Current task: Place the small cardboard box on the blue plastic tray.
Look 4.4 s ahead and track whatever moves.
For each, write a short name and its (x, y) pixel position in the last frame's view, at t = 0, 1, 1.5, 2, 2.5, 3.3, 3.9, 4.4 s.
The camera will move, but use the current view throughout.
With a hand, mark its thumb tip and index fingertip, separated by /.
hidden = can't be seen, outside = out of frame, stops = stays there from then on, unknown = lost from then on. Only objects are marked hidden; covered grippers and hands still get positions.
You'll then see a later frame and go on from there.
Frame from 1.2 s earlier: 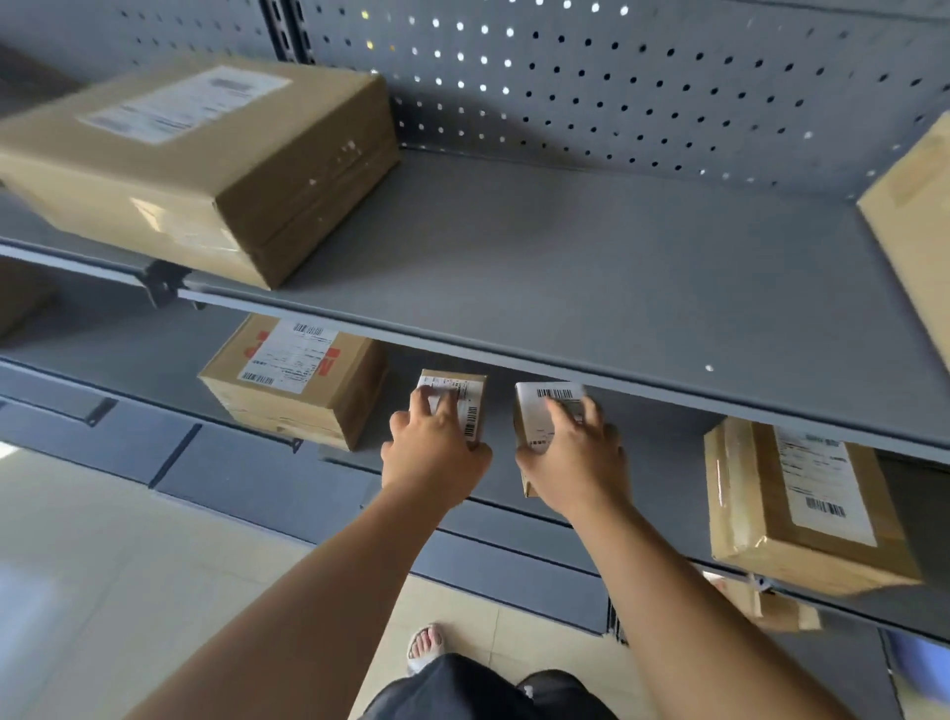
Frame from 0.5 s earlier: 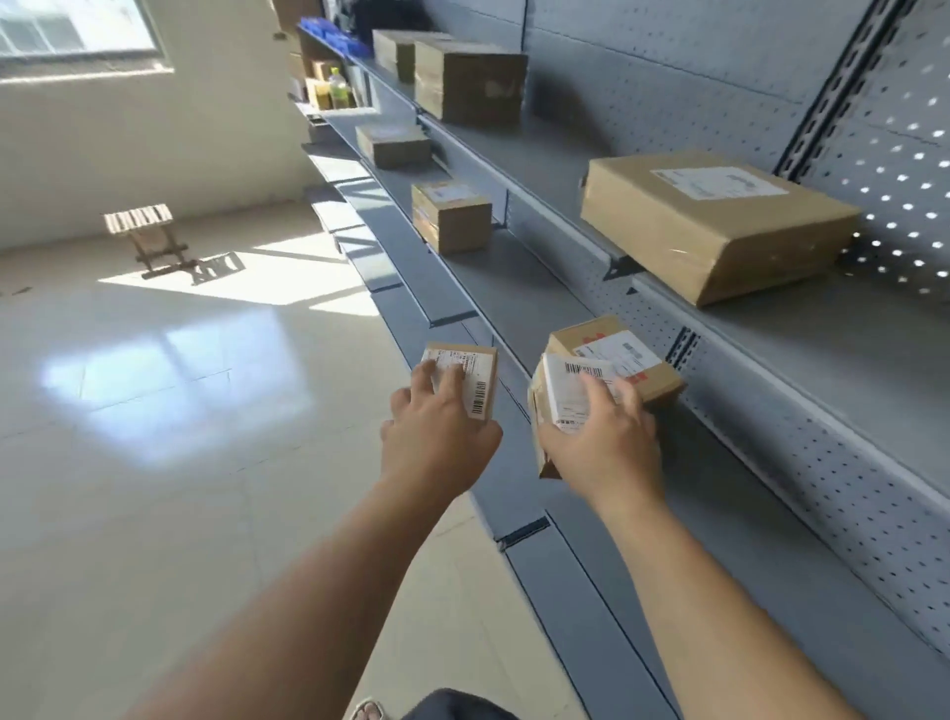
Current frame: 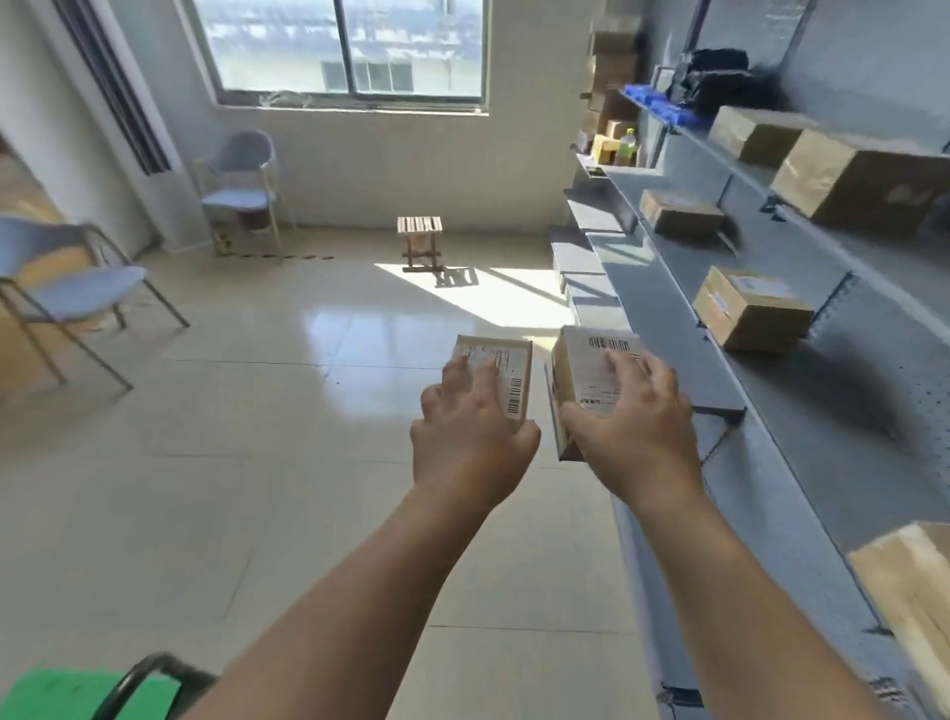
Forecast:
small brown cardboard box with shipping label: (493, 380) (471, 210) (466, 163) (484, 131) (501, 104) (507, 77) (542, 62) (586, 48)
small cardboard box with white-covered top: (591, 386) (527, 209) (512, 162) (520, 131) (532, 103) (534, 79) (565, 62) (603, 46)
left hand: (527, 415)/(489, 359) (497, 212)/(469, 190) (483, 164)/(465, 149) (496, 132)/(483, 119) (515, 104)/(501, 93) (516, 77)/(507, 68) (549, 63)/(543, 54) (589, 52)/(587, 43)
right hand: (569, 401)/(613, 349) (517, 206)/(534, 185) (501, 160)/(517, 144) (510, 129)/(525, 116) (524, 102)/(536, 91) (526, 79)/(538, 70) (558, 62)/(570, 54) (595, 48)/(610, 39)

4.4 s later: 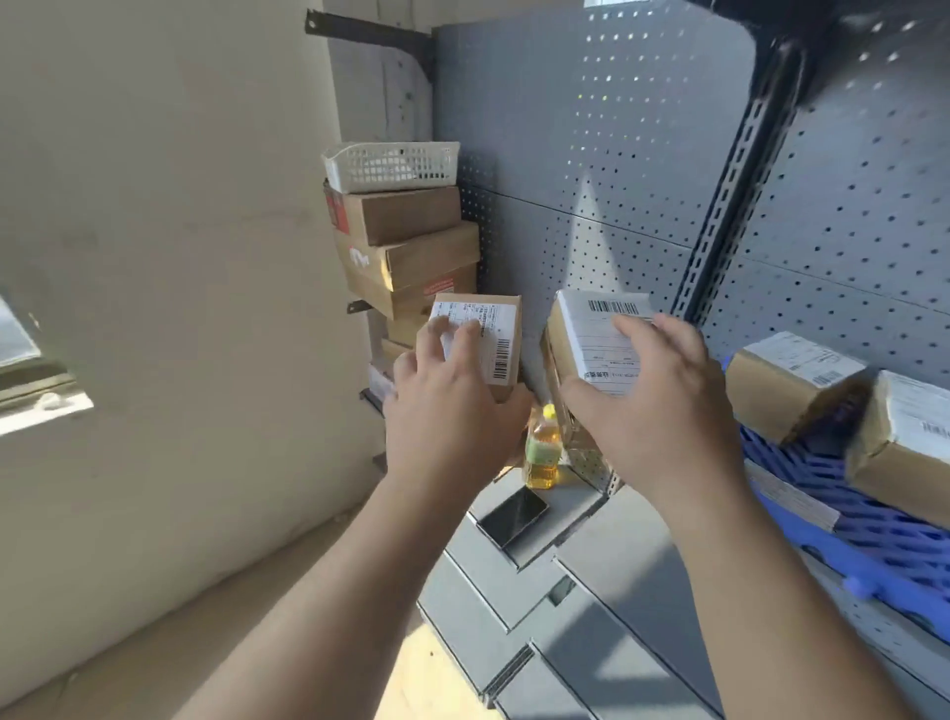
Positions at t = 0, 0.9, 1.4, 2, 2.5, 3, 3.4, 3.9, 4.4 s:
small brown cardboard box with shipping label: (477, 341) (832, 266) (883, 281) (863, 308) (841, 309) (845, 311) (846, 321) stops
small cardboard box with white-covered top: (598, 356) outside outside outside outside outside outside stops
small cardboard box with white label edge: (905, 445) (905, 445) (905, 445) (905, 445) (905, 445) (905, 445) (903, 467) (892, 462) (884, 464)
left hand: (521, 379)/(478, 323) (868, 312)/(845, 244) (927, 313)/(892, 259) (925, 286)/(872, 268) (856, 241)/(851, 238) (831, 284)/(826, 273) (823, 305)/(826, 296) (841, 325)/(843, 293) (819, 333)/(841, 311)
right hand: (573, 379)/(618, 315) outside outside outside outside outside outside outside (947, 380)/outside

